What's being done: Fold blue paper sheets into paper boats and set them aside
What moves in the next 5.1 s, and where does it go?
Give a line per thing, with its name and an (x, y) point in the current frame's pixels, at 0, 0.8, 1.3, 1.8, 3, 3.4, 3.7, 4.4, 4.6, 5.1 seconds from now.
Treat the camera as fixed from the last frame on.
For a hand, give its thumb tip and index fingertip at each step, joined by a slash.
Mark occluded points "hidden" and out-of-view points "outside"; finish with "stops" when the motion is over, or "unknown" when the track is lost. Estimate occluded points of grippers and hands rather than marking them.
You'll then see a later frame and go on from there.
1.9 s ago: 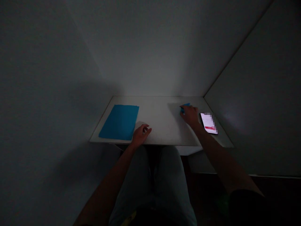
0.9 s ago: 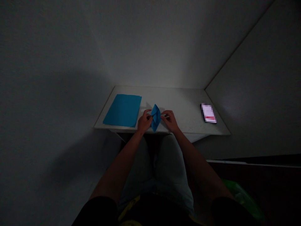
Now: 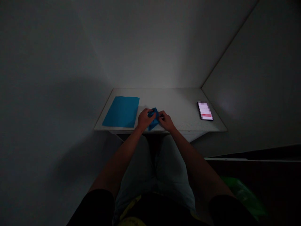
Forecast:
creased blue paper sheet (paper boat): (154, 119) (156, 115) (155, 115) (159, 121) (159, 125) (155, 126) (141, 123) (122, 112) (121, 112) (124, 114)
left hand: (155, 113)/(154, 112) (150, 106)/(149, 107) (149, 113)/(150, 115) (155, 118)/(155, 119) (137, 113)/(136, 114) (131, 113)/(131, 115) (119, 117)/(119, 117) (113, 125)/(102, 119) (118, 125)/(110, 121) (129, 123)/(121, 116)
right hand: (157, 117)/(158, 116) (161, 114)/(161, 112) (162, 114)/(162, 112) (158, 115)/(159, 116) (185, 109)/(185, 115) (179, 110)/(176, 115) (157, 123)/(157, 122) (133, 94)/(135, 93) (130, 93)/(132, 91) (122, 108)/(125, 103)

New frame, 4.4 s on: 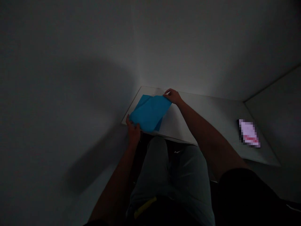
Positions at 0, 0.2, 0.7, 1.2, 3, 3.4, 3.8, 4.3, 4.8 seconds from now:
creased blue paper sheet (paper boat): (150, 112) (148, 112) (149, 113) (149, 112) (153, 112) (153, 112) (151, 110) (156, 105) (169, 101)
left hand: (139, 123)/(129, 115) (142, 125)/(135, 118) (153, 125)/(146, 115) (154, 125)/(145, 115) unknown
right hand: (163, 95)/(165, 94) (159, 92)/(160, 91) (147, 107)/(149, 101) (155, 102)/(157, 97) (197, 126)/(198, 123) (198, 126)/(197, 123) (197, 125)/(196, 124) stops

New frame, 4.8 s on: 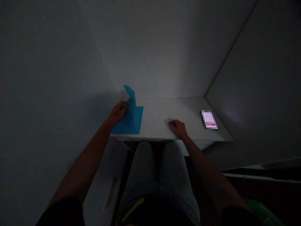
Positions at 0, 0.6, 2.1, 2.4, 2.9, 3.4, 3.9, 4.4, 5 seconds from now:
creased blue paper sheet (paper boat): (130, 108) (161, 122) (164, 130) (162, 129) (161, 127) (156, 116) (161, 129) stops
left hand: (128, 104)/(128, 104) (152, 119)/(151, 119) (158, 127)/(159, 122) (162, 132)/(161, 123) (168, 140)/(168, 132) (148, 117)/(147, 115) (150, 123)/(145, 119) (153, 127)/(154, 123) (160, 137)/(161, 129)
right hand: (169, 122)/(169, 123) (168, 119)/(168, 119) (169, 124)/(167, 119) (164, 131)/(163, 123) (172, 127)/(170, 124) (173, 122)/(170, 120) (168, 122)/(170, 120) (170, 123)/(170, 121) (165, 139)/(163, 129)

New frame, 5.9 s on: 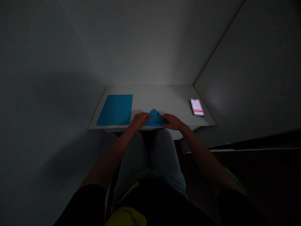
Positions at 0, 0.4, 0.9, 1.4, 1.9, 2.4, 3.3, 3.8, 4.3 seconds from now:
creased blue paper sheet (paper boat): (155, 118) (155, 119) (154, 119) (154, 120) (153, 117) (154, 122) (153, 119) (156, 125) (156, 125)
left hand: (150, 117)/(149, 117) (149, 115)/(148, 116) (146, 124)/(146, 121) (144, 120)/(144, 118) (153, 125)/(155, 119) (144, 130)/(148, 122) (144, 118)/(145, 116) (142, 128)/(146, 124) (145, 124)/(145, 117)
right hand: (162, 124)/(159, 120) (163, 118)/(163, 117) (167, 124)/(164, 123) (167, 120)/(166, 119) (157, 126)/(154, 118) (167, 129)/(162, 121) (163, 117)/(160, 115) (168, 129)/(162, 122) (165, 123)/(163, 118)

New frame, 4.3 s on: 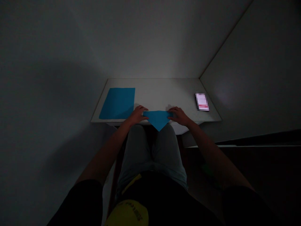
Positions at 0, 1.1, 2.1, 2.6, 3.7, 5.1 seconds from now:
creased blue paper sheet (paper boat): (159, 119) (159, 122) (157, 106) (157, 106) (152, 109) (157, 117)
left hand: (148, 118)/(148, 112) (147, 122)/(149, 118) (149, 110)/(147, 109) (148, 110)/(146, 109) (152, 114)/(145, 104) (152, 119)/(155, 117)
right hand: (168, 118)/(166, 112) (169, 123)/(166, 118) (167, 108)/(167, 106) (166, 108)/(167, 106) (155, 114)/(152, 111) (164, 119)/(160, 117)

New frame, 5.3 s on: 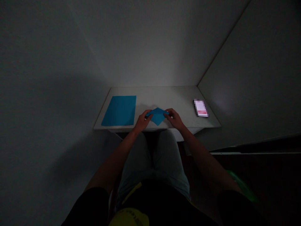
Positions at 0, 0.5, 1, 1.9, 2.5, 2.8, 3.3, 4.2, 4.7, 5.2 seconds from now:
creased blue paper sheet (paper boat): (158, 116) (157, 115) (156, 114) (157, 116) (157, 118) (157, 118) (158, 113) (156, 113) (155, 115) (169, 104)
left hand: (152, 115)/(153, 112) (155, 117)/(152, 113) (156, 120)/(156, 115) (154, 118)/(155, 112) (154, 116)/(154, 117) (154, 117)/(153, 113) (151, 112)/(150, 113) (146, 109)/(147, 115) (142, 108)/(144, 112) (143, 109)/(146, 112)
right hand: (164, 115)/(164, 113) (164, 113)/(163, 113) (155, 115)/(156, 110) (164, 116)/(162, 113) (160, 117)/(160, 114) (160, 117)/(161, 119) (165, 112)/(166, 115) (166, 112)/(166, 119) (164, 116)/(164, 112) (175, 113)/(172, 111)

